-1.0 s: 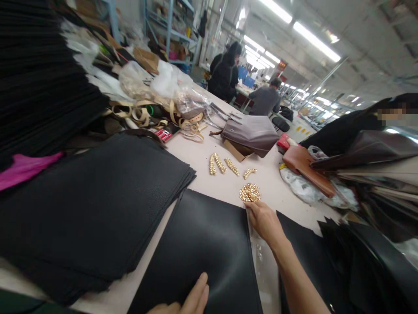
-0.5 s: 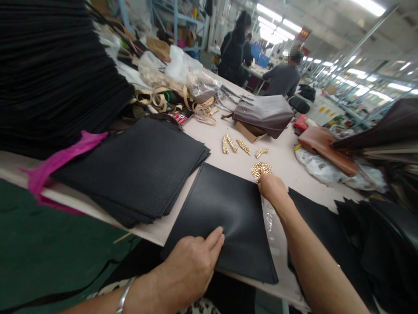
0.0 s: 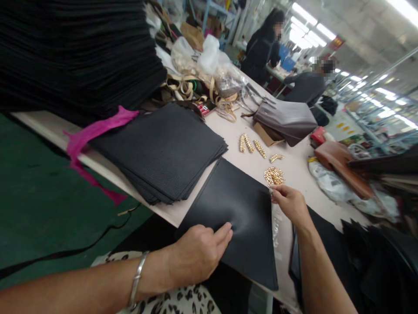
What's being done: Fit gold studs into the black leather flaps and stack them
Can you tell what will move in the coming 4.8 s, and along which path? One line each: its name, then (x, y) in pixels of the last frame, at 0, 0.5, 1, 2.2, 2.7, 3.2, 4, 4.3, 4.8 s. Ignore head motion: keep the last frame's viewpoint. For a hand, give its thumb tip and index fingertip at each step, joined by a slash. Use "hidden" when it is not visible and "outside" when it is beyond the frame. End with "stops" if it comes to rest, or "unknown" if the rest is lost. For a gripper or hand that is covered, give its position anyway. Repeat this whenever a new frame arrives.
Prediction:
black leather flap: (232, 220) (229, 215) (229, 213) (233, 225) (363, 254) (331, 249) stops
black leather flap: (160, 148) (160, 148) (160, 148) (160, 148) (160, 148) (160, 148) (160, 148) (160, 148) (159, 188)
handful of gold studs: hidden hidden hidden hidden (216, 246) (215, 244) (144, 215) (112, 202) hidden
gold stud cap: (271, 188) (234, 228) (234, 230) (224, 229) (342, 222) (324, 232) stops
gold stud post: hidden hidden hidden hidden hidden hidden hidden (169, 148) (170, 190)
right hand: (270, 192)/(267, 192) (235, 225)/(231, 228) (234, 225)/(231, 229) (269, 192)/(273, 193) (380, 281)/(393, 306) (291, 281)/(289, 264) (170, 225)/(157, 227) (170, 150)/(171, 149) (173, 190)/(172, 191)

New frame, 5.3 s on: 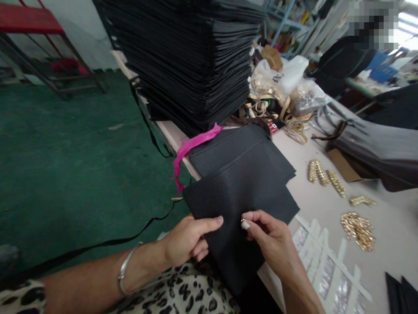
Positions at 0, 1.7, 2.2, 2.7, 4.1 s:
black leather flap: (242, 214) hidden hidden (296, 257) (293, 247)
right hand: (243, 221)/(241, 221) (357, 240)/(345, 237) (352, 234)/(347, 226) unknown

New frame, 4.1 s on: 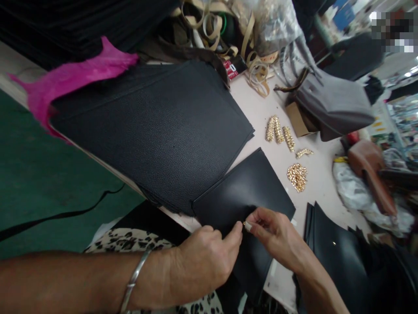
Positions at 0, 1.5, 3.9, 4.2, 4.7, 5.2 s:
black leather flap: (245, 211) (248, 210) (340, 265) stops
handful of gold studs: hidden hidden (237, 285) (215, 281) (218, 260) (214, 264)
gold stud cap: (246, 224) (247, 227) (341, 247) stops
left hand: (228, 257)/(240, 239) (230, 258)/(241, 239) (254, 291)/(256, 232) (235, 268)/(241, 222) (227, 276)/(225, 266) (227, 271)/(226, 263)
right hand: (249, 224)/(247, 231) (248, 227)/(244, 227) (301, 304)/(303, 283) (240, 285)/(229, 283) (233, 271)/(219, 260) (233, 269)/(219, 258)

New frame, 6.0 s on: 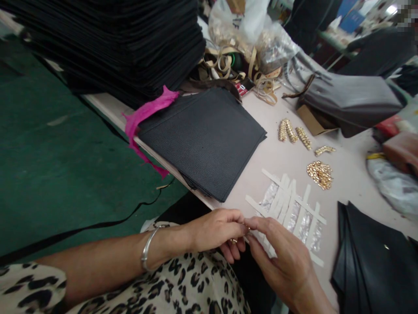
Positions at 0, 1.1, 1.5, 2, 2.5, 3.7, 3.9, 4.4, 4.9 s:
black leather flap: (209, 141) (209, 141) (209, 141) (209, 141) (209, 141) (205, 168) (205, 166) (203, 172) (274, 206)
handful of gold studs: (234, 240) (230, 253) (221, 246) (211, 237) (200, 228) hidden hidden hidden hidden
gold stud post: hidden hidden hidden hidden (216, 222) (203, 166) (202, 167) (214, 178) hidden
left hand: (255, 232)/(247, 237) (238, 255)/(249, 256) (237, 254)/(245, 249) (231, 250)/(248, 231) (201, 240)/(223, 222) (185, 183)/(192, 178) (189, 178)/(195, 178) (201, 194)/(211, 182) (238, 229)/(274, 210)
right hand: (255, 238)/(246, 225) (254, 251)/(236, 239) (252, 252)/(237, 239) (242, 255)/(228, 238) (223, 224)/(214, 227) (199, 165)/(204, 167) (199, 165)/(203, 168) (213, 175)/(224, 176) unknown

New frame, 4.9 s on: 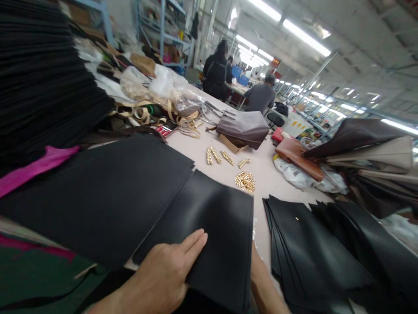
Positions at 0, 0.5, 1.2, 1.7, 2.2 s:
black leather flap: (206, 231) (207, 234) (202, 238) (196, 235) (195, 233)
left hand: (169, 280)/(207, 235) (170, 290)/(204, 249) (196, 289)/(207, 255) (198, 283)/(204, 258) (195, 279)/(205, 258)

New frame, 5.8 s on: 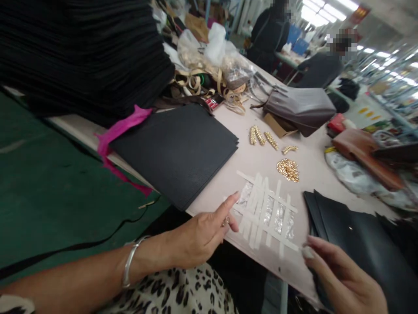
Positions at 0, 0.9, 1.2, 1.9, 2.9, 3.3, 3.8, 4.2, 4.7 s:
black leather flap: (182, 153) (182, 153) (182, 153) (167, 179) (241, 200) (236, 204) (236, 205) (241, 208) (239, 202)
handful of gold studs: (226, 222) (152, 205) (124, 199) hidden hidden hidden hidden hidden hidden
gold stud cap: hidden hidden hidden hidden hidden hidden hidden (281, 183) (237, 213)
gold stud post: hidden (179, 205) (194, 150) (168, 182) hidden hidden hidden hidden hidden
left hand: (228, 229)/(243, 194) (178, 214)/(194, 175) (145, 189)/(148, 183) (138, 185)/(150, 192) (213, 228)/(242, 205) (209, 238)/(237, 214) (209, 241)/(238, 218) (225, 246)/(240, 219) (231, 246)/(238, 221)
right hand: (296, 250)/(296, 236) (187, 205)/(180, 209) (193, 152)/(195, 151) (166, 180)/(169, 183) (262, 194)/(256, 187) (296, 185)/(290, 179) (292, 180)/(288, 181) (279, 182)/(278, 184) (241, 211)/(237, 215)

